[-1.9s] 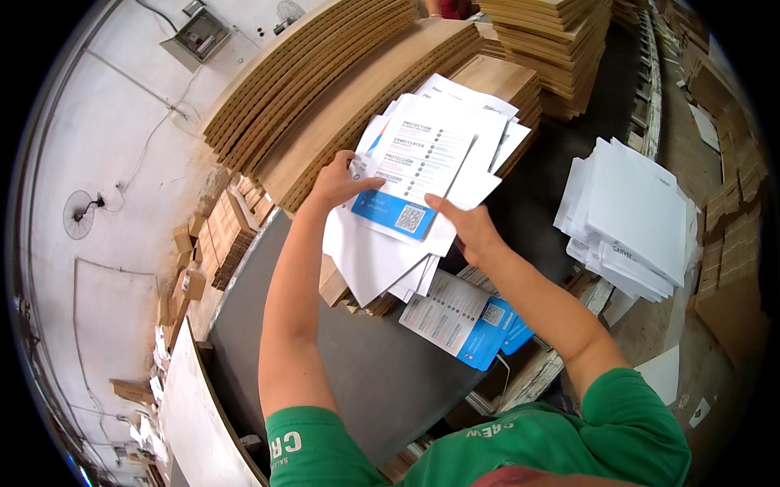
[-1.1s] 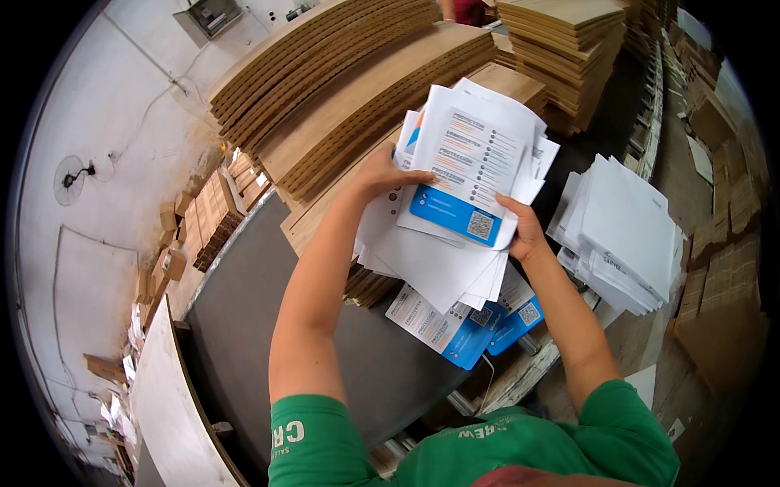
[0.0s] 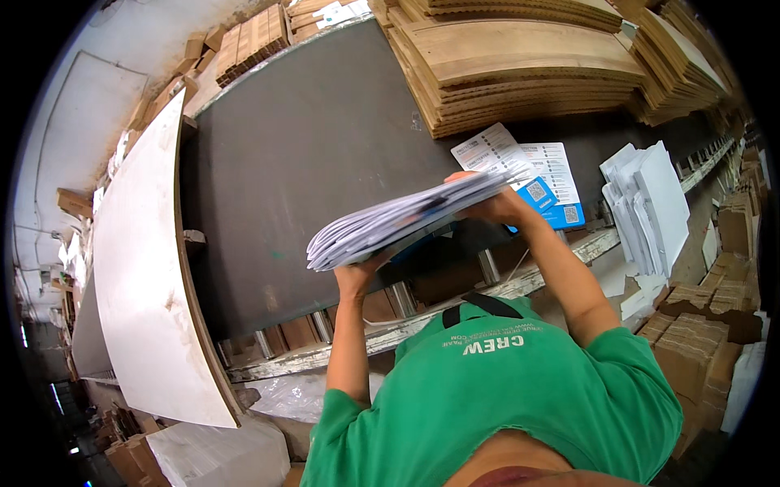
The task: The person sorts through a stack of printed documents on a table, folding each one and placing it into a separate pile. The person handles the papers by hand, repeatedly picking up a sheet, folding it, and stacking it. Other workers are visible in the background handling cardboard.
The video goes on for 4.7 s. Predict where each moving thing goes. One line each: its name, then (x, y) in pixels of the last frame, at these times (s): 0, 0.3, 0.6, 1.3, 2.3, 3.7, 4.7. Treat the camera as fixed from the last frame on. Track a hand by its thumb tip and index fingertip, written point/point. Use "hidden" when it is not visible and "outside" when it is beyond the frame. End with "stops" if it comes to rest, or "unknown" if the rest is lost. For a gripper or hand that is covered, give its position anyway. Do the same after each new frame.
stack of printed documents: (408, 222) (401, 187) (409, 224) (426, 217) (393, 176) (395, 210) (396, 208)
left hand: (387, 248)/(366, 228) (379, 231)/(360, 215) (366, 230)/(336, 207) (372, 217)/(366, 208) (387, 219)/(367, 209) (410, 238)/(398, 223) (397, 226)/(394, 220)
right hand: (461, 211)/(453, 187) (445, 198)/(439, 173) (449, 192)/(437, 169) (448, 166)/(431, 164) (421, 183)/(418, 168) (408, 229)/(404, 219) (406, 230)/(402, 222)

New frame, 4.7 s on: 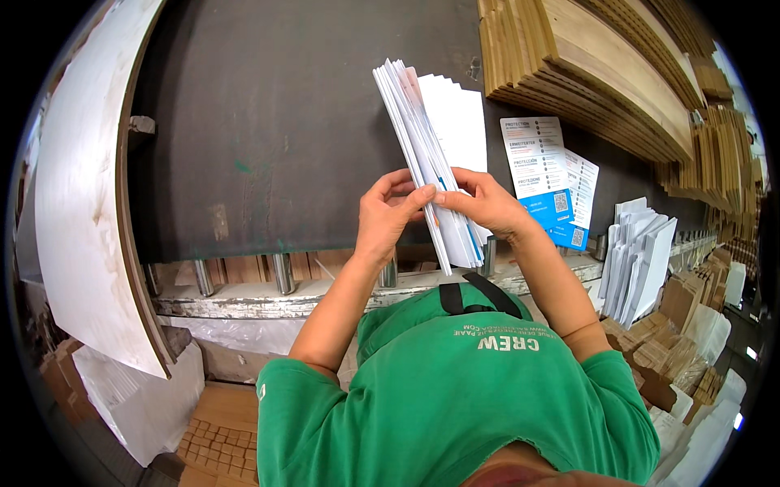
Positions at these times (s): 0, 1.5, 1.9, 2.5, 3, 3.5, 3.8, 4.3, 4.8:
left hand: (426, 188)/(416, 174) (429, 190)/(420, 171) (431, 191)/(420, 171) (423, 197)/(388, 154) (438, 200)/(407, 149) (422, 188)/(405, 161) (434, 190)/(403, 163) (441, 188)/(412, 161) (432, 185)/(413, 154)

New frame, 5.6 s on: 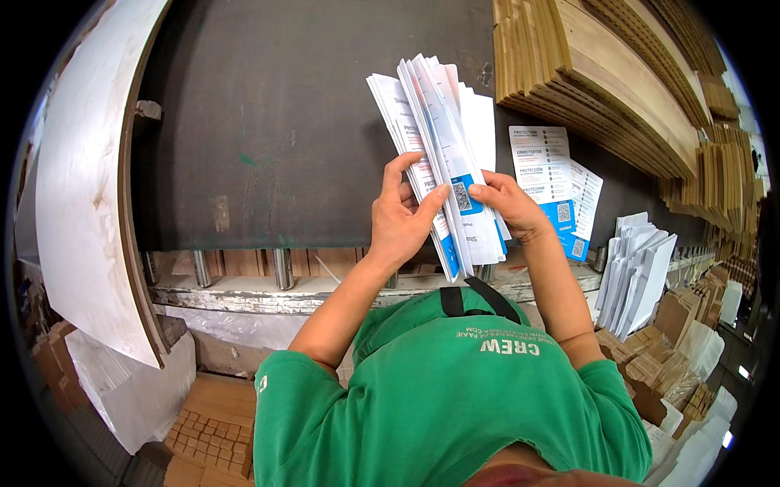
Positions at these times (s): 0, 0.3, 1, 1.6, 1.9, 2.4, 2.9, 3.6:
stack of printed documents: (441, 166) (427, 168) (432, 169) (428, 170) (428, 171) (426, 170) (425, 170) (420, 172)
left hand: (442, 190)/(418, 158) (439, 190)/(417, 158) (442, 191)/(414, 167) (437, 193)/(409, 167) (435, 193)/(408, 166) (432, 196)/(404, 164) (440, 198)/(426, 181) (435, 196)/(419, 186)
right hand: (469, 188)/(456, 185) (469, 187)/(457, 185) (462, 191)/(448, 186) (459, 191)/(446, 186) (457, 191)/(444, 186) (453, 195)/(443, 190) (453, 196)/(442, 188) (446, 200)/(443, 183)

